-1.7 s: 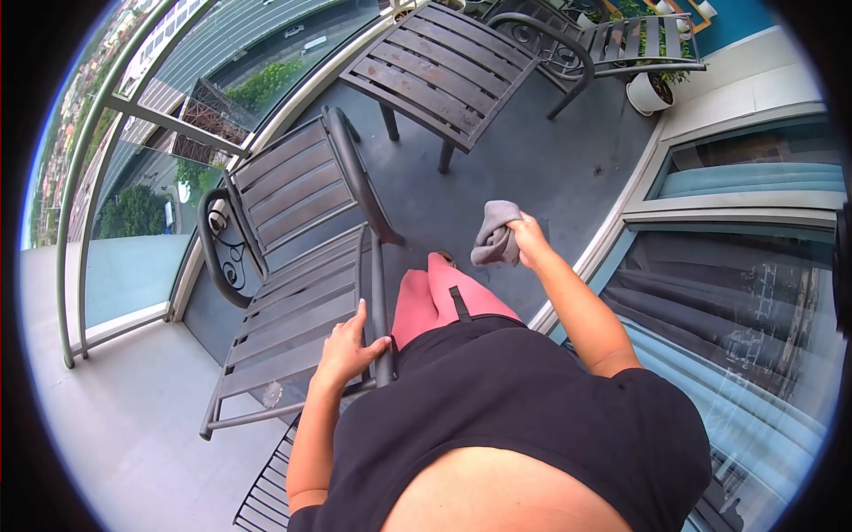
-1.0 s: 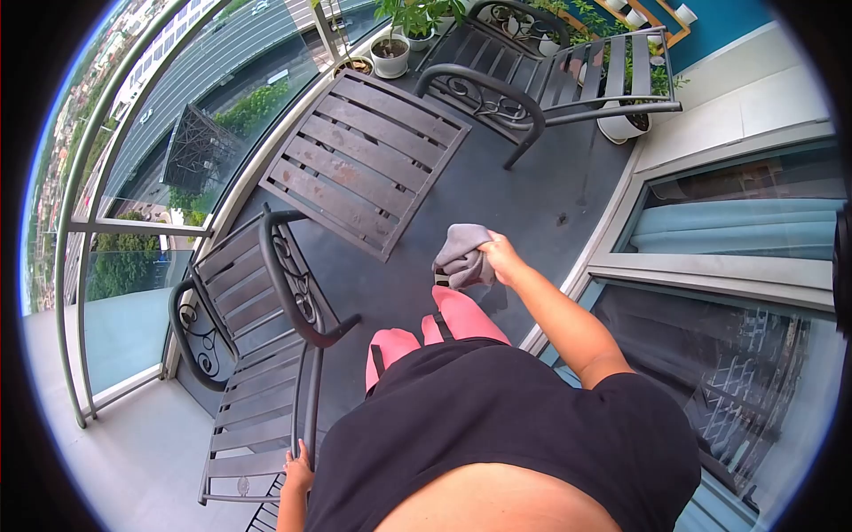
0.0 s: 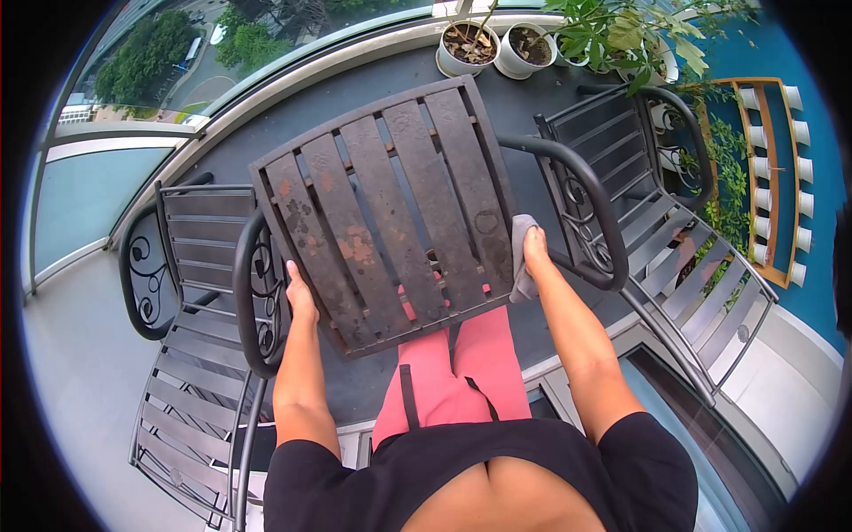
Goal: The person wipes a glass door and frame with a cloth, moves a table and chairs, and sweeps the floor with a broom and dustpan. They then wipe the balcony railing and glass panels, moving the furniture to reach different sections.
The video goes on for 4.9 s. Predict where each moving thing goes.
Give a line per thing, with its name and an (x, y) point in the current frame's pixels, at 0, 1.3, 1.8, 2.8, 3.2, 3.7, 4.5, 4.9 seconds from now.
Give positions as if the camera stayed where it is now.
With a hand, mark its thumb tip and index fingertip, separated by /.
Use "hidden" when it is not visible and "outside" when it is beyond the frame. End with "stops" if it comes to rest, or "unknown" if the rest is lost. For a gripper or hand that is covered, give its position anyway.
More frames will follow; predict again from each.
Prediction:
grey cleaning cloth: (522, 255) (719, 359) (720, 351) (296, 390) (262, 303) (240, 298) (260, 309) (334, 333)
slatted metal armchair: (200, 313) (200, 313) (200, 313) (205, 356) (195, 358) (182, 346) (200, 326) (210, 309)
slatted metal armchair with peeling paint: (639, 213) (650, 234) (633, 229) (629, 195) stops
left hand: (289, 261)/(311, 267) (606, 194)/(581, 185) (572, 201)/(549, 197) (194, 509)/(196, 510) (169, 478)/(171, 476) (163, 462)/(163, 458) (165, 441)/(165, 441) (189, 370)/(182, 362)
right hand: (528, 220)/(519, 223) (733, 348)/(732, 347) (729, 350)/(733, 343) (256, 372)/(284, 348) (221, 276)/(248, 274) (220, 277)/(244, 271) (237, 287)/(258, 289) (334, 314)/(334, 313)

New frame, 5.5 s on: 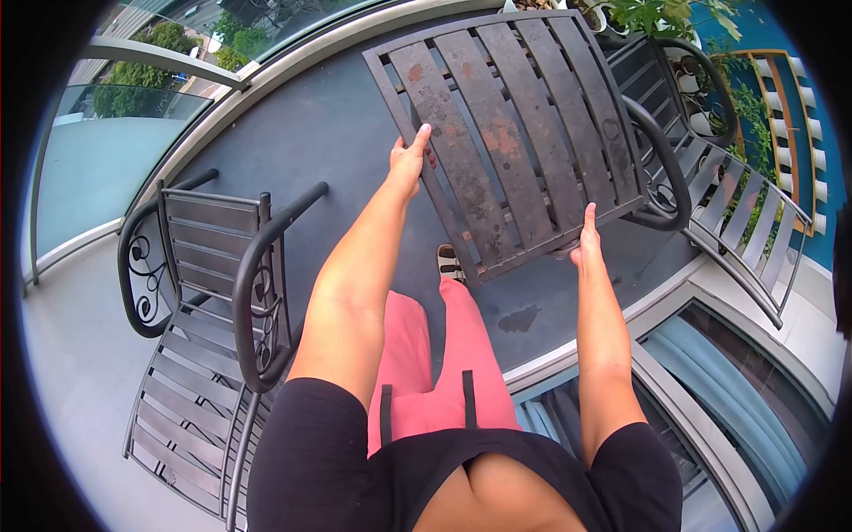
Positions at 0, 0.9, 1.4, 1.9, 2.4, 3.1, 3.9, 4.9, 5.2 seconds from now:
grey cleaning cloth: (570, 250) (416, 281) (683, 323) (770, 296) (775, 295) (777, 297) (774, 293) (786, 298) (784, 335)
square slatted metal table: (506, 140) (360, 154) (363, 141) (363, 141) (363, 141) (363, 141) (471, 118) (531, 134) (531, 134)
slatted metal armchair: (206, 313) (206, 313) (206, 313) (206, 313) (206, 313) (206, 313) (206, 313) (206, 313) (251, 318)
left hand: (429, 128)/(405, 137) (250, 179)/(251, 194) (491, 123)/(475, 103) (657, 124)/(638, 129) (656, 133)/(637, 131) (661, 140)/(644, 141) (560, 217)/(553, 212) (392, 360)/(350, 335) (360, 336)/(298, 319)
right hand: (594, 204)/(571, 211) (428, 236)/(427, 242) (711, 321)/(709, 323) (781, 279)/(774, 291) (785, 282)/(782, 291) (788, 280)/(783, 287) (788, 277)/(783, 285) (802, 290)/(800, 302) (805, 315)/(811, 319)

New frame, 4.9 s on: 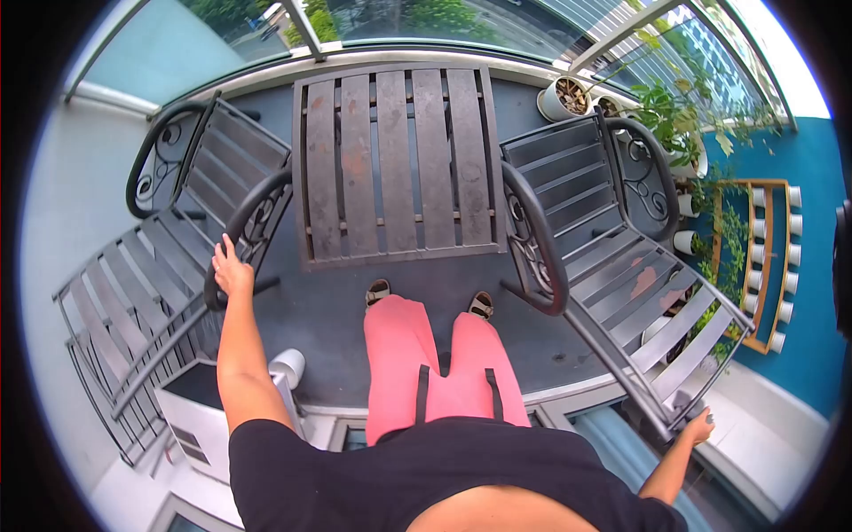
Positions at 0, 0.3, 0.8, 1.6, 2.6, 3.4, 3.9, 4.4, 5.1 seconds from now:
grey cleaning cloth: (684, 410) (666, 449) (667, 419) (662, 468) (748, 394) (767, 325) (782, 215) (733, 90) (628, 84)
slatted metal armchair: (186, 233) (192, 225) (188, 226) (259, 229) (259, 229) (259, 229) (259, 229) (259, 229) hidden
left hand: (240, 266)/(223, 233) (238, 253)/(213, 225) (240, 269)/(217, 243) (624, 324)/(640, 302) (746, 403)/(752, 397) (768, 307)/(768, 293) (751, 198)/(749, 184) (696, 86)/(694, 72) (682, 96)/(678, 88)
right hand: (709, 405)/(705, 420) (702, 432)/(712, 439) (699, 424)/(711, 427) (677, 486)/(677, 470) (755, 400)/(756, 394) (766, 321)/(768, 313) (783, 206)/(785, 198) (728, 85)/(730, 82) (625, 82)/(618, 73)

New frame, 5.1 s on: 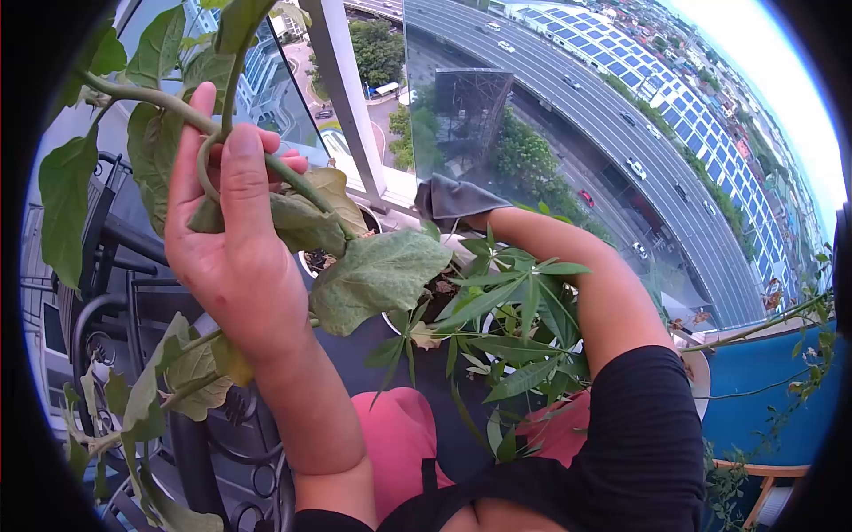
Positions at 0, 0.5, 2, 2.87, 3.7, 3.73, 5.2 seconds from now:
grey cleaning cloth: (455, 201) hidden (747, 215) (769, 286) (826, 237) (831, 219) hidden

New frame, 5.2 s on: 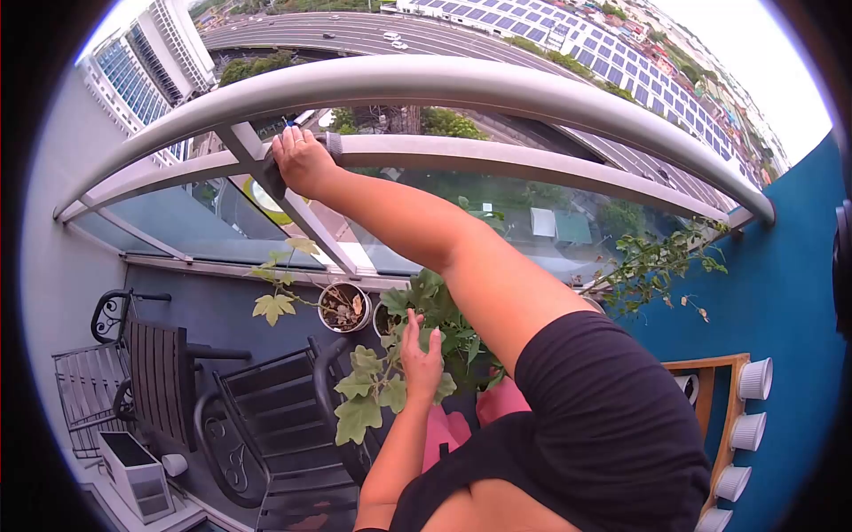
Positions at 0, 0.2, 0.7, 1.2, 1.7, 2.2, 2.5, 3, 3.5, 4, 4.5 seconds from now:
grey cleaning cloth: (286, 162) (459, 159) (690, 222) (722, 254) (752, 195) (605, 113) (274, 84) (302, 183) (251, 207) (219, 239) (223, 241)
left hand: (434, 332)/(406, 310) (427, 316)/(407, 287) (443, 270)/(423, 243) (523, 244)/(506, 214) (530, 244)/(513, 211) (316, 362)/(290, 337) (242, 479)/(225, 470) (313, 509)/(303, 506) (259, 430)/(249, 422) (198, 259)/(187, 241) (202, 251)/(211, 241)
right hand: (287, 161)/(284, 136) (448, 166)/(431, 136) (697, 228)/(694, 196) (735, 257)/(738, 255) (758, 192)/(759, 193) (535, 92)/(566, 69) (224, 114)/(241, 75) (275, 159)/(287, 144) (249, 185)/(241, 185) (240, 166)/(193, 219) (216, 228)/(230, 212)

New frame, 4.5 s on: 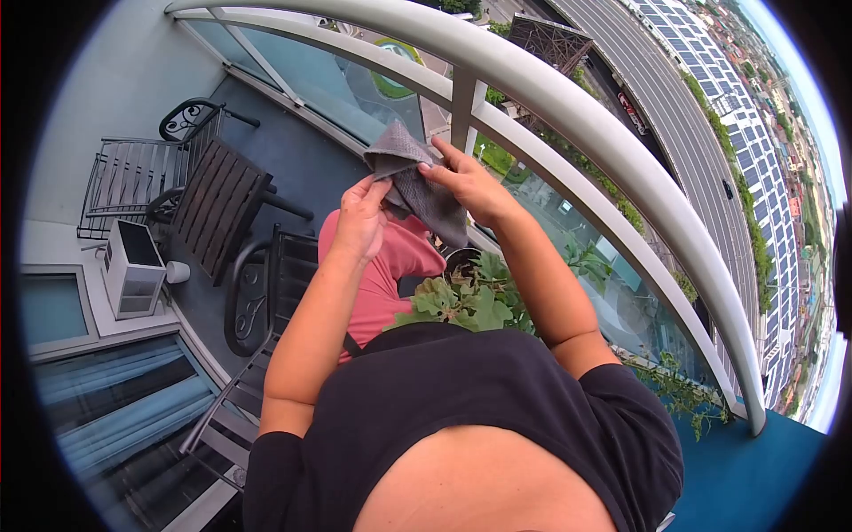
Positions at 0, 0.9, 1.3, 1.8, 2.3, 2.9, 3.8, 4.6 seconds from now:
grey cleaning cloth: (415, 180) (432, 98) (403, 73) (262, 14) (228, 13) (290, 23) (455, 128) (510, 54)
left hand: (389, 178)/(400, 169) (306, 183)/(324, 182) (264, 126)/(278, 128) (221, 174)/(231, 174) (224, 231)/(234, 236) (210, 156)/(220, 156) (244, 93)/(258, 92) (276, 72)/(287, 74)
right hand: (421, 171)/(429, 147) (382, 122)/(414, 80) (378, 80)/(410, 52) (250, 26)/(254, 13) (227, 23)/(227, 15) (287, 38)/(283, 25) (450, 146)/(459, 124) (510, 37)/(543, 47)

